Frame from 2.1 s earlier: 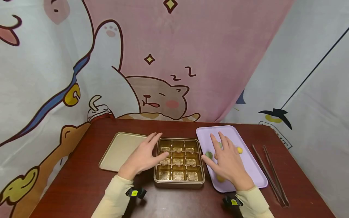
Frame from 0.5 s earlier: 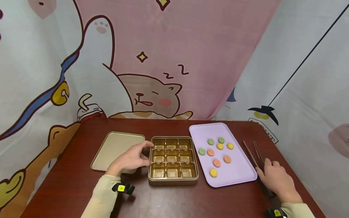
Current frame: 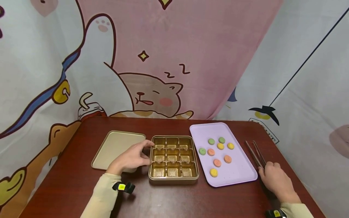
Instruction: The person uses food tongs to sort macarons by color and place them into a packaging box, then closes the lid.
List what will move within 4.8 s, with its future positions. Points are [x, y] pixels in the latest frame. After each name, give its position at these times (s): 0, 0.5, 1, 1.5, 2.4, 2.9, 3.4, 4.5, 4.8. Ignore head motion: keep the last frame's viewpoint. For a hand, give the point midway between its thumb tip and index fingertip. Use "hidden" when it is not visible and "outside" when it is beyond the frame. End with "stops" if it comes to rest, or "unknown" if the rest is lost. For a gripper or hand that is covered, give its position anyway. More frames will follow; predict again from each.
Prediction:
metal food tongs: [261, 167] [263, 164] [251, 170] [248, 174] [243, 170] [224, 167] [194, 170] [184, 173] [196, 169]
pink macaron: [228, 159] [228, 159] [228, 159] [228, 159] [223, 153] [206, 151] [179, 158] [159, 173] [159, 173]
right hand: [270, 171] [272, 167] [261, 176] [257, 181] [252, 174] [236, 172] [210, 173] [201, 174] [215, 171]

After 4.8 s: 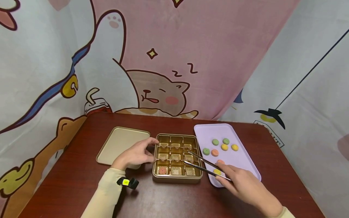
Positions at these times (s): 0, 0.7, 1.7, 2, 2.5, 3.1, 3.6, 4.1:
metal food tongs: [209, 168] [238, 172] [242, 176] [242, 176] [243, 176] [234, 170] [214, 162] [191, 157]
pink macaron: [220, 163] [220, 163] [220, 163] [221, 163] [222, 161] [212, 155] [192, 149] [169, 150]
right hand: [220, 172] [247, 178] [250, 183] [250, 183] [251, 182] [242, 174] [221, 166] [200, 161]

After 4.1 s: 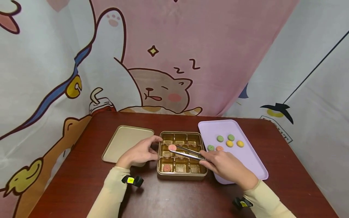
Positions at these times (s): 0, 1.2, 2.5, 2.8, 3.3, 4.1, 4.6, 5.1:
metal food tongs: [195, 154] [218, 155] [239, 160] [240, 160] [241, 159] [219, 150] [198, 145] [192, 143]
pink macaron: [172, 148] [167, 155] stops
pink macaron: [220, 149] [220, 149] [220, 149] [220, 149] [221, 147] [198, 138] [178, 137] [168, 143]
right hand: [204, 159] [226, 159] [248, 167] [248, 167] [249, 166] [227, 154] [208, 151] [201, 146]

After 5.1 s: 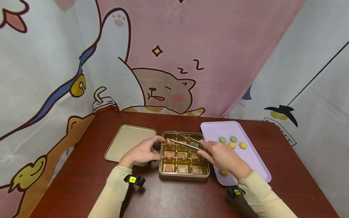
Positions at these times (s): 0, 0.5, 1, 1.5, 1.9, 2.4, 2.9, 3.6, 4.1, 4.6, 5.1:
metal food tongs: [194, 144] [199, 144] [212, 146] [228, 150] [232, 154] [234, 159] [233, 159] [235, 157] [229, 159] [219, 165] [210, 171]
green macaron: [213, 150] [213, 150] [213, 150] [213, 150] [213, 150] [213, 150] [213, 149] [214, 146] [207, 147] [196, 154] [188, 162]
right hand: [203, 147] [209, 148] [221, 150] [235, 154] [241, 160] [242, 165] [242, 165] [243, 163] [238, 165] [230, 172] [221, 176]

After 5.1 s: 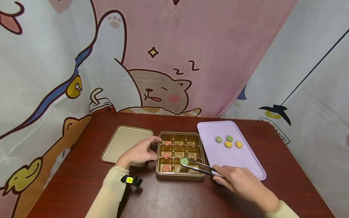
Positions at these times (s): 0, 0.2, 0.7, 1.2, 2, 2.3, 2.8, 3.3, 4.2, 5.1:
metal food tongs: [207, 170] [206, 170] [205, 170] [208, 166] [220, 153] [226, 152] [231, 150] [232, 150] [231, 152] [222, 149]
green macaron: [184, 162] [183, 162] [180, 169] stops
green macaron: [219, 139] [219, 139] [219, 139] [219, 139] [219, 139] [219, 139] [219, 139] [219, 139] [216, 140] [205, 136]
right hand: [217, 175] [216, 175] [216, 174] [218, 171] [231, 159] [235, 159] [240, 158] [242, 158] [240, 159] [231, 157]

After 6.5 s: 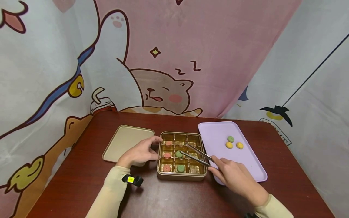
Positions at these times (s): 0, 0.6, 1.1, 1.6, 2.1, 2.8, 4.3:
metal food tongs: [203, 158] [219, 151] [235, 148] [244, 149] [246, 150] [245, 149] [243, 145]
green macaron: [231, 139] [231, 139] [231, 139] [231, 139] [231, 139] [231, 138] [228, 132]
right hand: [214, 164] [229, 157] [243, 155] [253, 155] [255, 156] [254, 158] [252, 153]

